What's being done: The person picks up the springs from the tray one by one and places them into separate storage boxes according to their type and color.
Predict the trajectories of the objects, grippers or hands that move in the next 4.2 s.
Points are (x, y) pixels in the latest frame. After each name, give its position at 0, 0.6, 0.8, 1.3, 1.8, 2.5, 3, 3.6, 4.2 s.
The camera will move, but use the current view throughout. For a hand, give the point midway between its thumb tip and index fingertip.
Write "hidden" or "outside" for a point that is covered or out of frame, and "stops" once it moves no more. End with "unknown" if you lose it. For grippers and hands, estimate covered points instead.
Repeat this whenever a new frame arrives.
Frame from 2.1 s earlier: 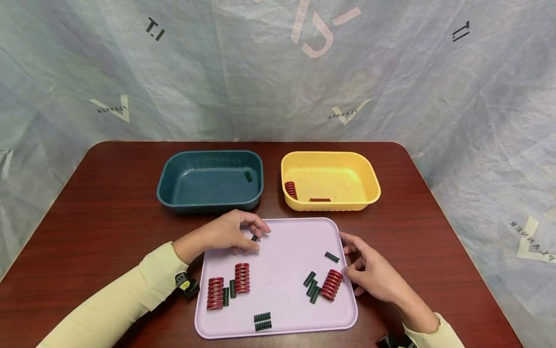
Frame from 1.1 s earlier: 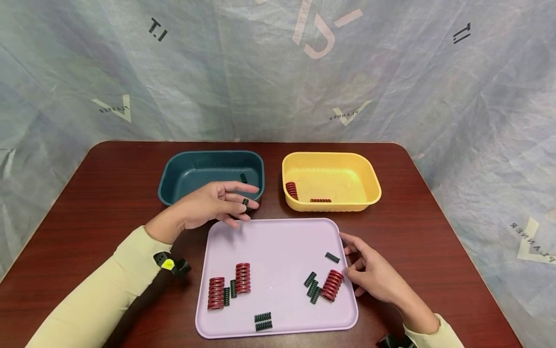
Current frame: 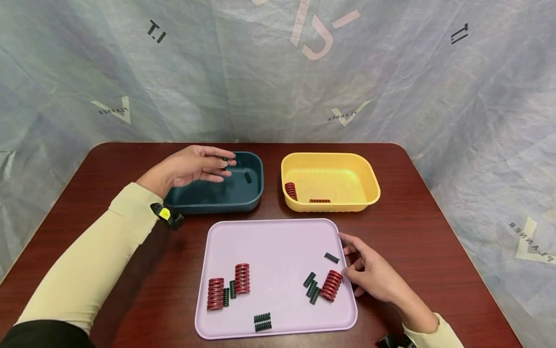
small dark green spring: (225, 161) (223, 164) (223, 167) (251, 182) stops
left hand: (229, 160) (227, 157) (228, 159) (224, 162) (224, 163) (230, 170) (265, 196) (306, 222) (324, 239)

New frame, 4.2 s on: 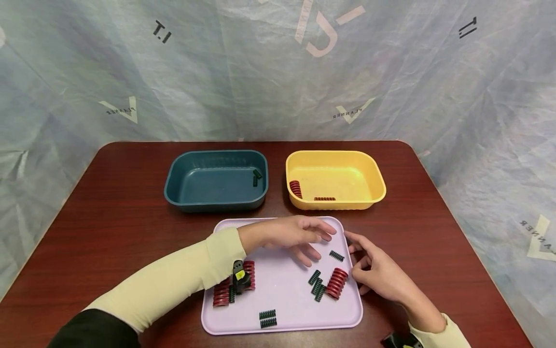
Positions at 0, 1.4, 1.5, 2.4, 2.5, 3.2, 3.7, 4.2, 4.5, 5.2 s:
small dark green spring: (337, 256) (307, 247) (305, 243) (278, 209) (271, 201) (233, 167) (224, 163) (225, 167) (228, 170) (247, 180)
left hand: (329, 237) (322, 243) (320, 242) (283, 204) (276, 196) (236, 163) (227, 153) (229, 157) (232, 160) (225, 158)

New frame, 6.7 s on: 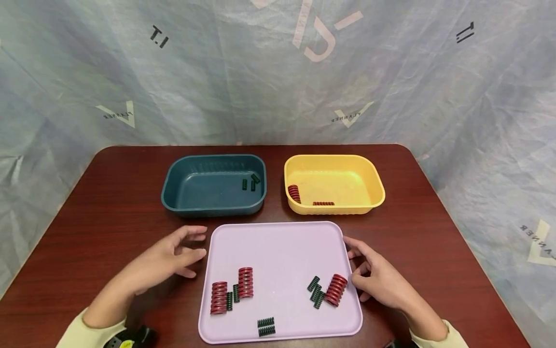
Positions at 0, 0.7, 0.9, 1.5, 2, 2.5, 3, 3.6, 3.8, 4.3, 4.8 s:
large red spring: (246, 282) (246, 282) (246, 282) (246, 282) (246, 282) (246, 282) (245, 282) (244, 283) (245, 282) (253, 273) (279, 245)
left hand: (206, 239) (214, 251) stops
right hand: (350, 259) (348, 258) (348, 255) (317, 244) (271, 272) (246, 278) (243, 282) (238, 284) (241, 282) (251, 279) (280, 247)

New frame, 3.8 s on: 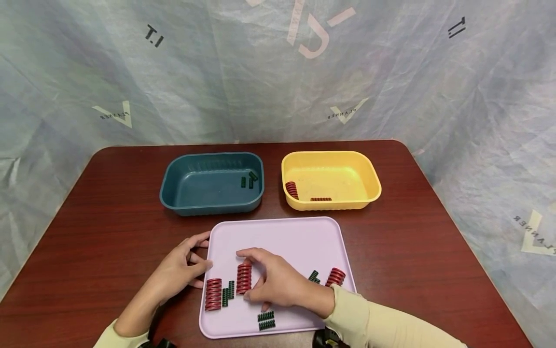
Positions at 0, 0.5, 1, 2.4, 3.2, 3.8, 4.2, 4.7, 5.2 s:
large red spring: (244, 278) (252, 269) (277, 241) (313, 172) (317, 178) (295, 178) stops
right hand: (239, 278) (250, 275) (278, 242) (312, 169) (317, 177) (320, 173) (318, 175) (316, 180) (322, 205)

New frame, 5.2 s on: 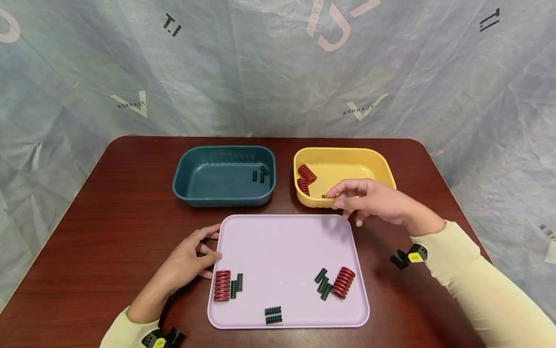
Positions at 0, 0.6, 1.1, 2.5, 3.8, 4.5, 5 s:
small dark green spring: (321, 276) (321, 276) (321, 276) (321, 276) (321, 276) (307, 253) (294, 229)
left hand: (222, 241) (222, 241) (223, 241) (244, 235) (325, 264) (319, 259) (300, 226)
right hand: (334, 202) (347, 225) (357, 241) (355, 254) stops

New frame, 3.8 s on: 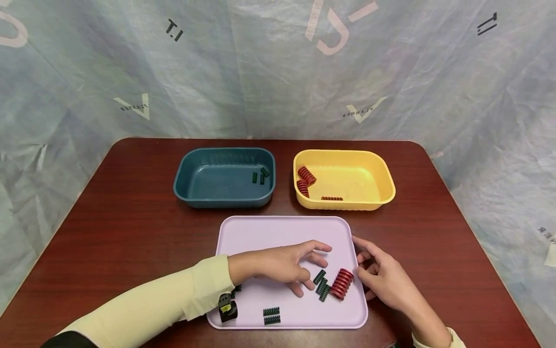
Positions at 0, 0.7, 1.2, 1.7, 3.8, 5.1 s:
small dark green spring: (319, 276) (305, 254) (292, 231) (262, 187) (240, 183) (240, 183)
left hand: (322, 265) (316, 260) (298, 228) (268, 186) (245, 168) (301, 228)

